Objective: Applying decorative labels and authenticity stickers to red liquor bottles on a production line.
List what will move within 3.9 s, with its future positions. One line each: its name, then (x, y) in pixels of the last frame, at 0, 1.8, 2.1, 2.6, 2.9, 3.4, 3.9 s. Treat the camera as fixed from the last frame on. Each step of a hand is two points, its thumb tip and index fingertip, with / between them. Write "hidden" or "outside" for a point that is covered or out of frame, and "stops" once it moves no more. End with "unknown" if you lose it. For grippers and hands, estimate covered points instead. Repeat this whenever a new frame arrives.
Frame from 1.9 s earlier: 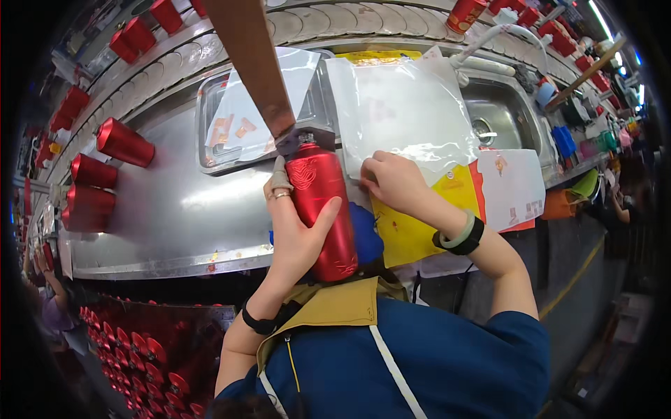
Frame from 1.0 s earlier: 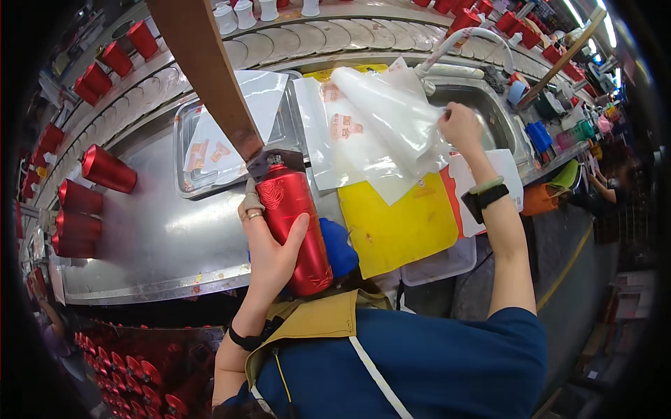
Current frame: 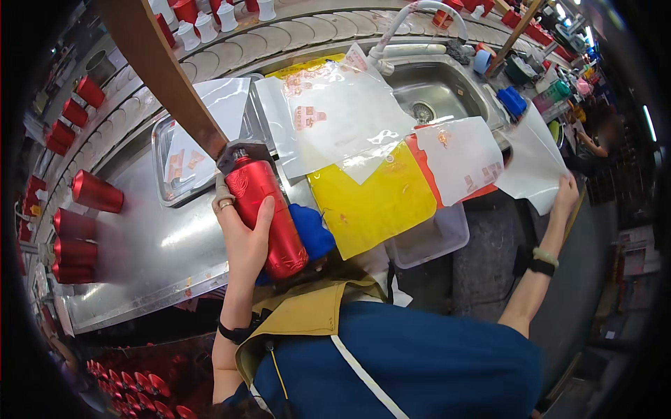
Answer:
large gold brand decal: (309, 116) hidden (225, 199) (241, 194) stops
dark flat squeegee card: hidden (388, 95) (297, 154) (277, 159) stops
left hand: (265, 200)/(224, 176) (291, 218)/(240, 186) (288, 231)/(244, 184) (270, 203)/(233, 178) (272, 207)/(239, 179) stops
right hand: (562, 175)/(563, 168) (365, 95)/(366, 89) (270, 172)/(260, 173) (254, 175)/(248, 166) stops

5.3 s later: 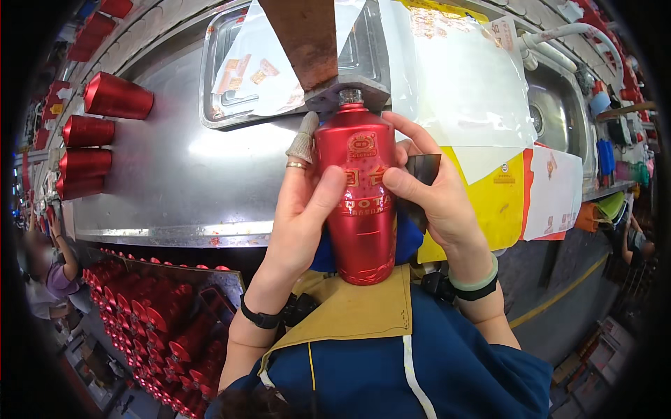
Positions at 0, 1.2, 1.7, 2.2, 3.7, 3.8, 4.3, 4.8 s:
dark flat squeegee card: (421, 178) (417, 151) (416, 148) (415, 147) (419, 156) stops
left hand: (335, 165)/(317, 122) (342, 139)/(330, 107) (338, 137)/(331, 105) (334, 136)/(330, 106) (348, 135)/(339, 108) (341, 132)/(337, 105) (334, 133)/(333, 107) (347, 135)/(336, 106)
right hand: (377, 179)/(383, 120) (365, 140)/(375, 117) (360, 139)/(372, 118) (363, 133)/(372, 116) (388, 122)/(371, 115) (368, 141)/(370, 117) (360, 143)/(370, 117) (392, 119)/(372, 118)

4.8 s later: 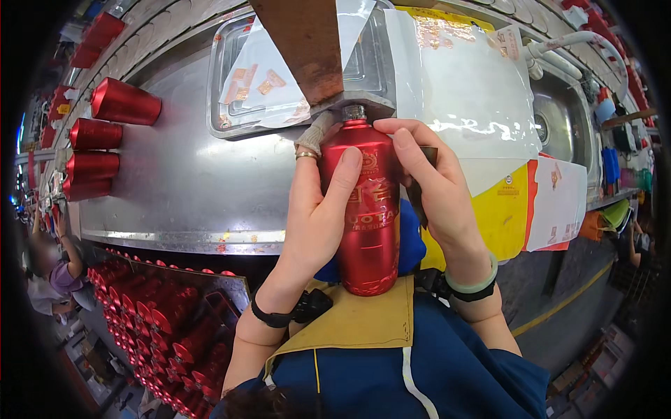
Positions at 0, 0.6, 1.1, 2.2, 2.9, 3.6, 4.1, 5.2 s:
large gold brand decal: (368, 193) (370, 192) (367, 190) (363, 184) (367, 186) (367, 180) (363, 178) (358, 178)
dark flat squeegee card: (423, 168) (421, 169) (415, 127) (422, 170) (420, 176) (422, 195) (423, 188) (423, 179)
left hand: (352, 151)/(341, 120) (358, 153)/(344, 125) (329, 149)/(347, 129) (387, 187)/(343, 138) (331, 172)/(325, 134) (363, 212)/(332, 152) (339, 204)/(324, 157) (394, 238)/(379, 182)
right hand: (396, 134)/(377, 132) (393, 136)/(376, 130) (421, 124)/(413, 94) (389, 163)/(385, 136) (382, 177)/(386, 136) (380, 202)/(391, 145) (392, 194)/(396, 146) (434, 167)/(431, 144)

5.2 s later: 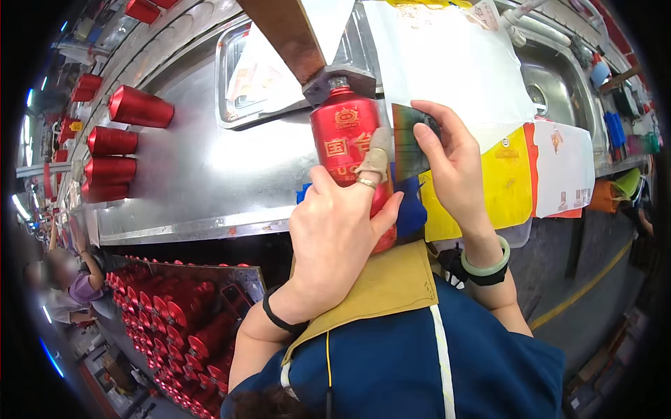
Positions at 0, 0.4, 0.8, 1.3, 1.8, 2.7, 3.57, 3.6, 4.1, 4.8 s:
large gold brand decal: (349, 146) (355, 143) (376, 138) (366, 137) (356, 139) (348, 137) (365, 140) (365, 140) (363, 147) (354, 144)
dark flat squeegee card: (411, 140) (369, 124) (353, 117) (334, 109) (343, 117) (351, 217) (407, 136) (406, 135) (406, 129) (410, 138)
left hand: (390, 201)/(368, 146) (397, 231)/(334, 170) (366, 228)/(321, 178) (363, 234)/(327, 181) (358, 234)/(341, 187) (353, 232)/(339, 190) (332, 175)/(319, 136) (322, 168)/(311, 129) (330, 135)/(334, 113) (375, 199)/(353, 157)
right hand: (419, 127)/(413, 108) (377, 125)/(345, 92) (359, 224)/(345, 217) (351, 112)/(337, 100) (373, 127)/(358, 130) (381, 217)/(372, 224) (376, 128)/(369, 103) (377, 129)/(369, 105) (360, 136)/(372, 105) (388, 123)/(376, 102)

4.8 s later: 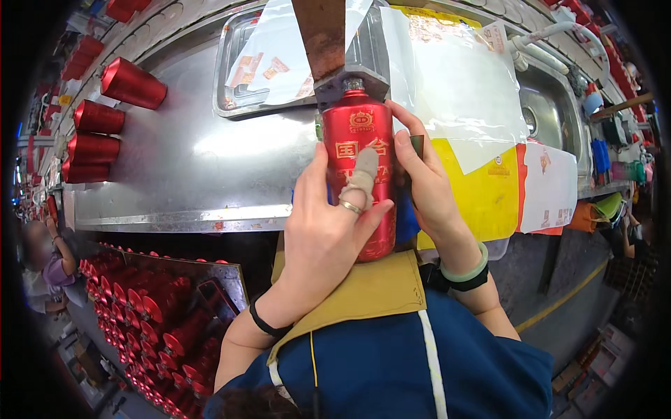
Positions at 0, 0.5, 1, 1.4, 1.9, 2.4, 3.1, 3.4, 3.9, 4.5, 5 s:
red liquor bottle: (359, 174) (362, 175) (363, 174) (363, 175) (362, 170) (362, 173) (361, 175) (360, 175) (358, 172) (354, 175) (343, 172)
large gold brand decal: (362, 148) (368, 150) (366, 153) (368, 152) (367, 151) (386, 144) (357, 144) (352, 143) (351, 144) (342, 146) (327, 144)
dark flat squeegee card: (416, 148) (415, 152) (413, 152) (408, 156) (407, 105) (348, 182) (363, 144) (384, 104) (423, 91) (449, 84) (485, 130)
left hand: (377, 205)/(361, 161) (369, 190)/(334, 153) (387, 197)/(360, 150) (388, 188)/(351, 161) (389, 237)/(336, 162) (374, 240)/(324, 174) (362, 239)/(332, 180) (359, 239)/(348, 196) (351, 237)/(338, 198) (358, 236)/(336, 176) (350, 236)/(316, 165)
right hand: (398, 131)/(385, 108) (392, 136)/(389, 108) (408, 128)/(388, 107) (412, 126)/(386, 112) (361, 114)/(372, 101) (379, 196)/(359, 192) (389, 151)/(376, 149) (405, 111)/(391, 107) (371, 204)/(356, 200) (437, 89)/(445, 83) (478, 134)/(473, 127)

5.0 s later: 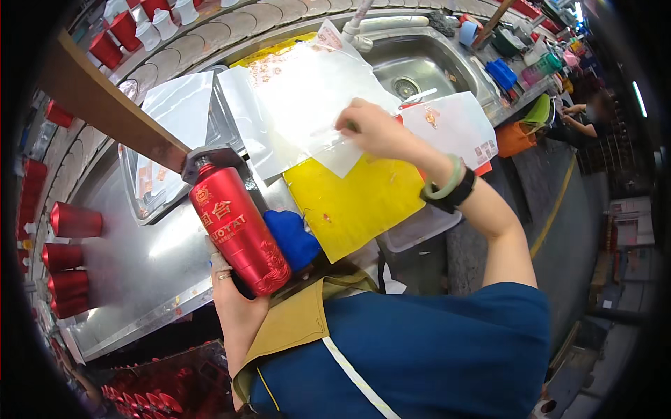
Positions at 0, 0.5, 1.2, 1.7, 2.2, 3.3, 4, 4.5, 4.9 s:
large gold brand decal: (215, 215) (209, 214) (210, 216) (227, 205) stops
small square gold seal decal: (490, 147) (489, 150) hidden hidden (232, 263) (225, 271) (226, 269) (226, 269) (232, 264)
dark flat squeegee card: (352, 126) hidden hidden hidden hidden (298, 236) stops
left hand: (271, 278)/(213, 235) (272, 273)/(214, 234) (270, 276)/(213, 235) (275, 275)/(225, 233) (283, 279)/(225, 231) (265, 266)/(217, 224) stops
right hand: (347, 134)/(341, 130) (488, 144)/(497, 148) (502, 141)/(509, 145) (415, 93)/(416, 85) (280, 241)/(286, 232) (268, 257)/(276, 227) stops

